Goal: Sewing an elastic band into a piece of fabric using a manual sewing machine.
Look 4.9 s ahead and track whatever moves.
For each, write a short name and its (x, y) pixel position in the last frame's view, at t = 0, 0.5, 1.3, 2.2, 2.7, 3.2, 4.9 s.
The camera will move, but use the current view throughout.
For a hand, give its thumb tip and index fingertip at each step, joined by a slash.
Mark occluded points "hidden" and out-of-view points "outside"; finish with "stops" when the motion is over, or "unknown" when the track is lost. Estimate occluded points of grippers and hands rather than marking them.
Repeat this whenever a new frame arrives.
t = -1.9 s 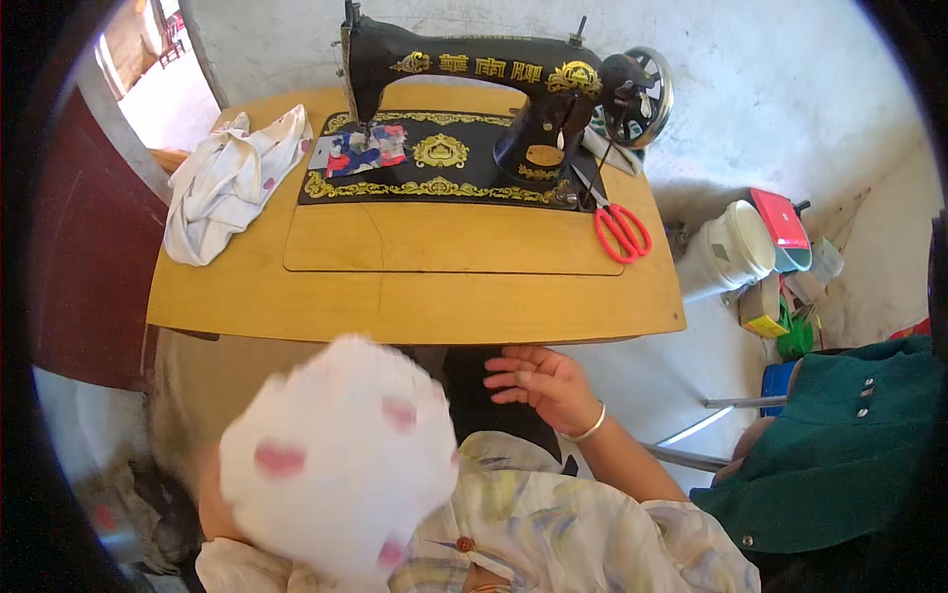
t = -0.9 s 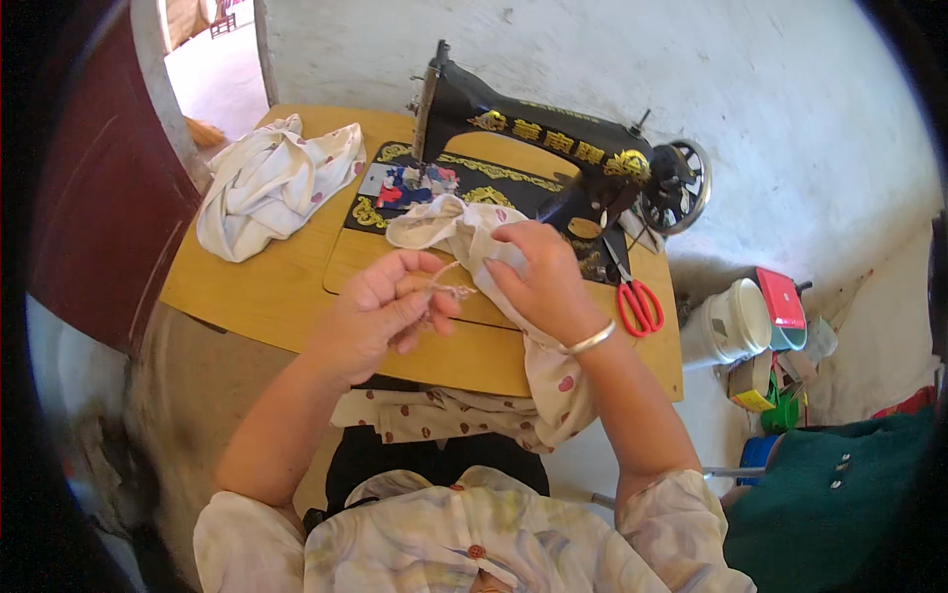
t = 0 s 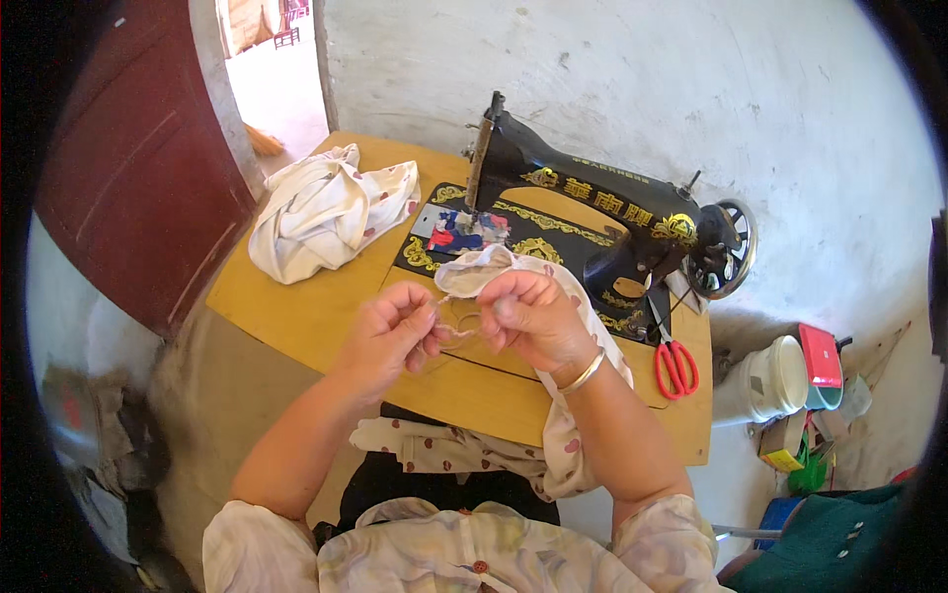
thin pink elastic band: (452, 319) (490, 313) (476, 293) (405, 290) (422, 277) (412, 313) (469, 297)
left hand: (438, 308)/(438, 313) (471, 310)/(468, 321) (404, 321)/(407, 330) (297, 299)/(296, 310) (290, 302)/(291, 313) (314, 308)/(311, 304) (419, 305)/(417, 324)
right hand: (504, 307)/(489, 292) (508, 285)/(500, 273) (591, 240)/(585, 240) (559, 253)/(555, 254) (589, 243)/(587, 247) (520, 272)/(515, 271) (533, 263)/(530, 259)

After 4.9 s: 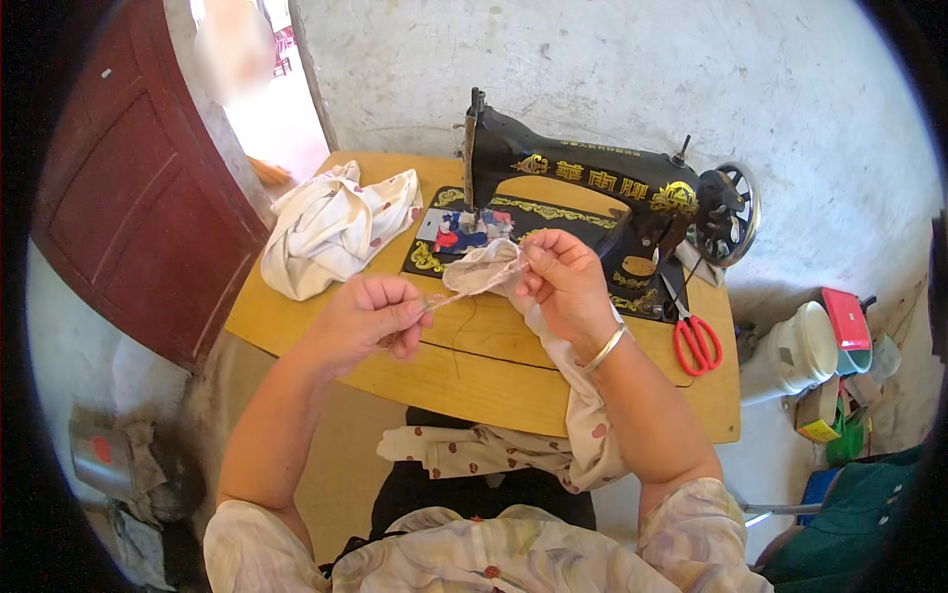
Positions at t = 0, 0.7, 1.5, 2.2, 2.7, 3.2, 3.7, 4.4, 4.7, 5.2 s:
thin pink elastic band: (471, 291) (444, 313) (448, 315) (425, 294) (411, 320) (436, 334) (416, 316) (398, 325) (388, 328) (388, 324)
left hand: (421, 303)/(422, 322) (421, 314)/(422, 333) (405, 305)/(407, 322) (323, 304)/(324, 311) (317, 287)/(323, 296) (402, 325)/(398, 341) (281, 266)/(283, 299) (273, 282)/(277, 296) (263, 294)/(262, 308) (299, 298)/(298, 310)
right hand: (532, 250)/(528, 246) (530, 256)/(529, 242) (495, 311)/(487, 331) (561, 273)/(548, 286) (538, 323)/(523, 320) (495, 348)/(483, 351) (531, 327)/(522, 320) (517, 310)/(512, 299) (514, 316)/(509, 303) (515, 299)/(503, 292)

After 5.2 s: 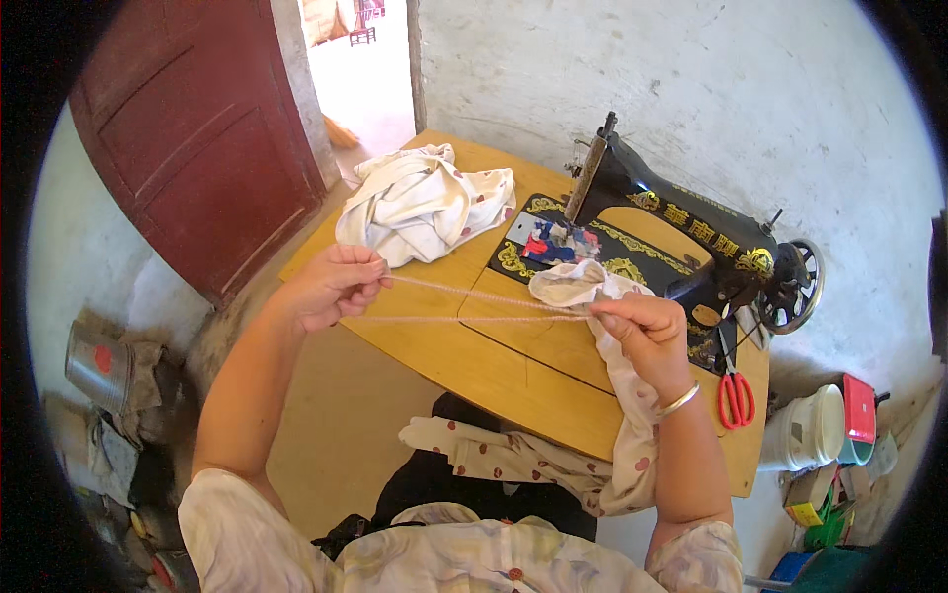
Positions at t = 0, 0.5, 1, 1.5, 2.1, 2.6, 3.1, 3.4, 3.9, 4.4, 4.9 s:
thin pink elastic band: (477, 316) (493, 303) (496, 305) (488, 295) (528, 271) (508, 306) (495, 301) (489, 298) (476, 299) (504, 312) (485, 299)
left hand: (383, 267)/(378, 278) (359, 239)/(360, 255) (364, 269)/(361, 276) (370, 268)/(366, 277) (425, 243)/(427, 255) (399, 241)/(393, 246) (345, 259)/(336, 273) (342, 259)/(332, 270) (330, 256)/(320, 266) (418, 266)/(412, 276) (323, 255)/(318, 263)
right hand: (605, 320)/(597, 311) (605, 311)/(602, 311) (634, 291)/(630, 301) (684, 272)/(675, 283) (642, 285)/(637, 292) (616, 308)/(623, 308) (637, 297)/(646, 295) (646, 296)/(654, 294) (654, 294)/(660, 296) (626, 305)/(633, 305) (650, 293)/(652, 296)

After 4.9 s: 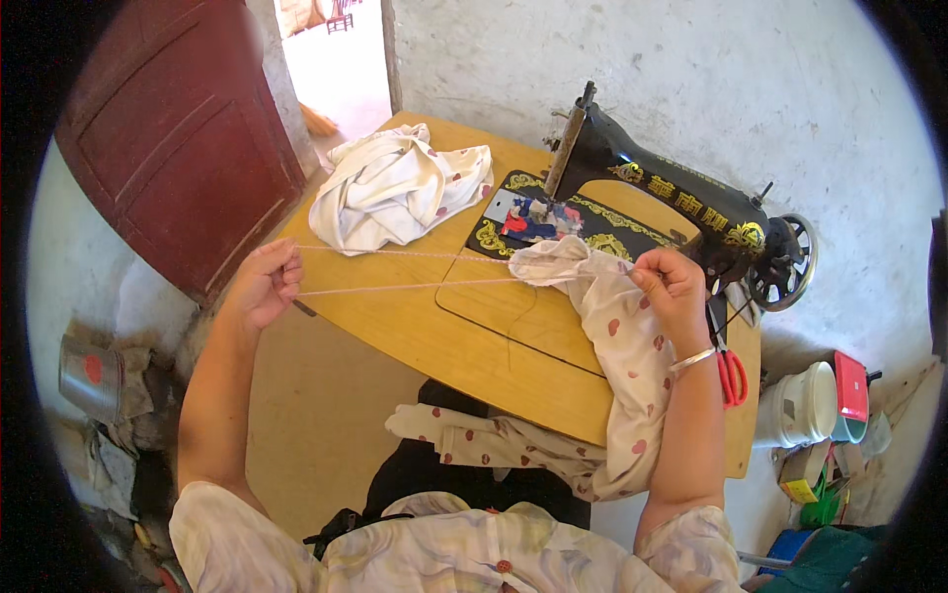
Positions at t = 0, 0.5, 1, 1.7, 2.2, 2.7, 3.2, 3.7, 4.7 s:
thin pink elastic band: (462, 282) (566, 321) (547, 318) (564, 310) (559, 293) (562, 267) (563, 252) (531, 278) (545, 241)
left hand: (295, 245)/(291, 254) (466, 279)/(465, 287) (562, 293)/(570, 303) (563, 304)/(557, 312) (532, 289)/(529, 296) (501, 238)/(506, 240) (507, 232)/(506, 246) (522, 168)/(533, 173) (379, 192)/(391, 189)
right hand: (635, 270)/(638, 273) (589, 302)/(593, 300) (585, 297)/(583, 300) (600, 281)/(593, 298) (597, 305)/(598, 308) (619, 299)/(616, 296) (631, 276)/(625, 276) (564, 331)/(553, 321) (695, 252)/(691, 267)

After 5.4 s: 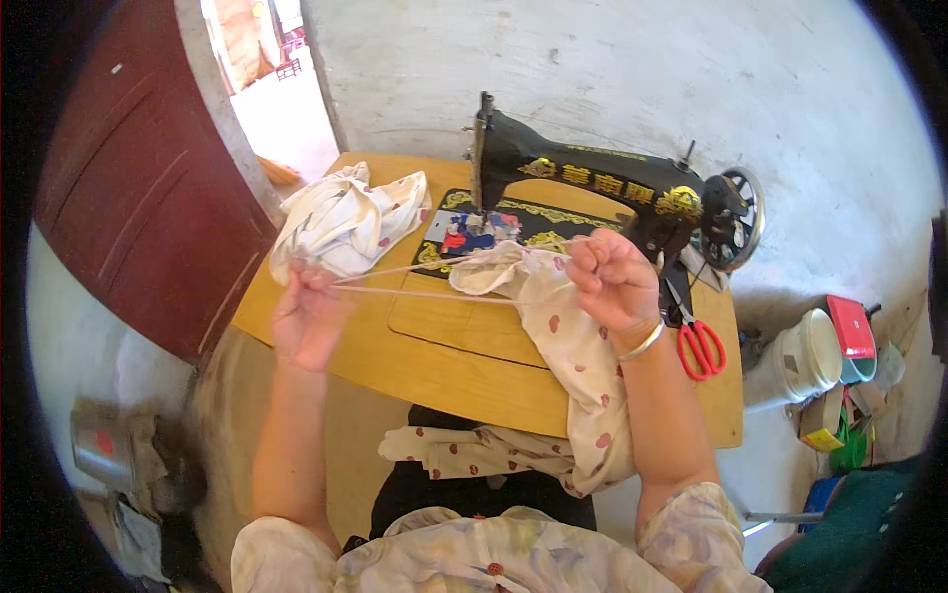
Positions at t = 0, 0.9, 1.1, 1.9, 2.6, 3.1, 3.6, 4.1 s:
thin pink elastic band: (437, 274) (464, 327) (468, 328) (454, 329) (475, 339) (452, 355) (468, 348) (448, 336)
left hand: (291, 272)/(296, 261) (347, 306)/(355, 295) (342, 307)/(348, 303) (329, 285)/(338, 269) (468, 339)/(473, 348) (437, 351)/(442, 359) (442, 352)/(446, 360) (409, 342)/(417, 348)
right hand: (613, 269)/(608, 260) (628, 248)/(610, 218) (627, 240)/(586, 209) (631, 220)/(550, 205) (485, 350)/(482, 336) (539, 288)/(527, 282) (510, 343)/(501, 345) (506, 345)/(507, 344)

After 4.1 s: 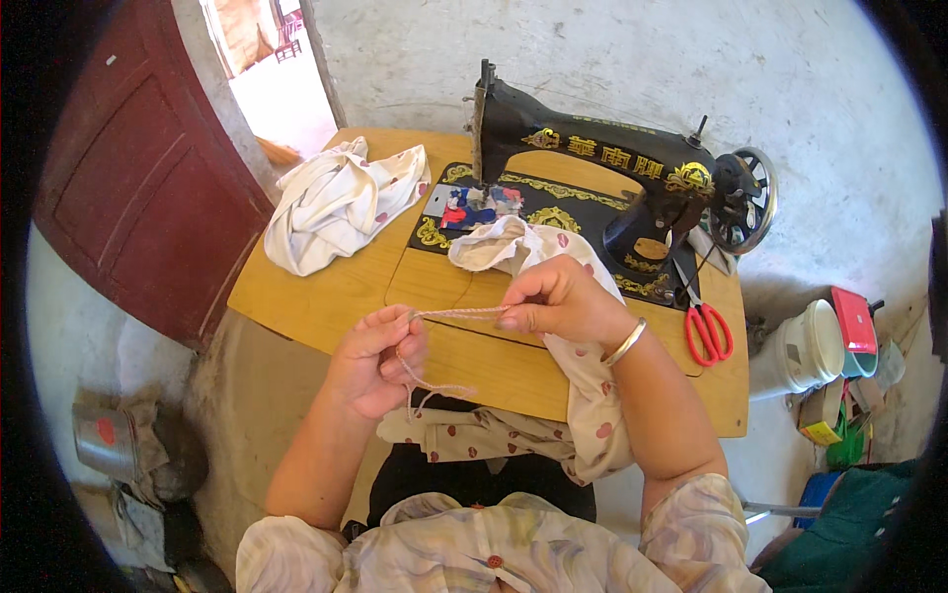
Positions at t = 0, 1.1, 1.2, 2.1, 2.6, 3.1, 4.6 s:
thin pink elastic band: (444, 314) (484, 320) (482, 320) (478, 346) (489, 370) (475, 334) (456, 311)
left hand: (403, 320)/(411, 327) (451, 348)/(456, 338) (450, 350)/(453, 342) (454, 356)/(469, 346) (482, 390)/(503, 378) (444, 368)/(467, 360) (448, 314)/(463, 317)
right hand: (506, 324)/(507, 322) (536, 283)/(526, 281) (538, 285)/(528, 280) (512, 289)/(497, 275) (491, 347)/(470, 348) (524, 285)/(522, 298) (485, 315)/(478, 297)

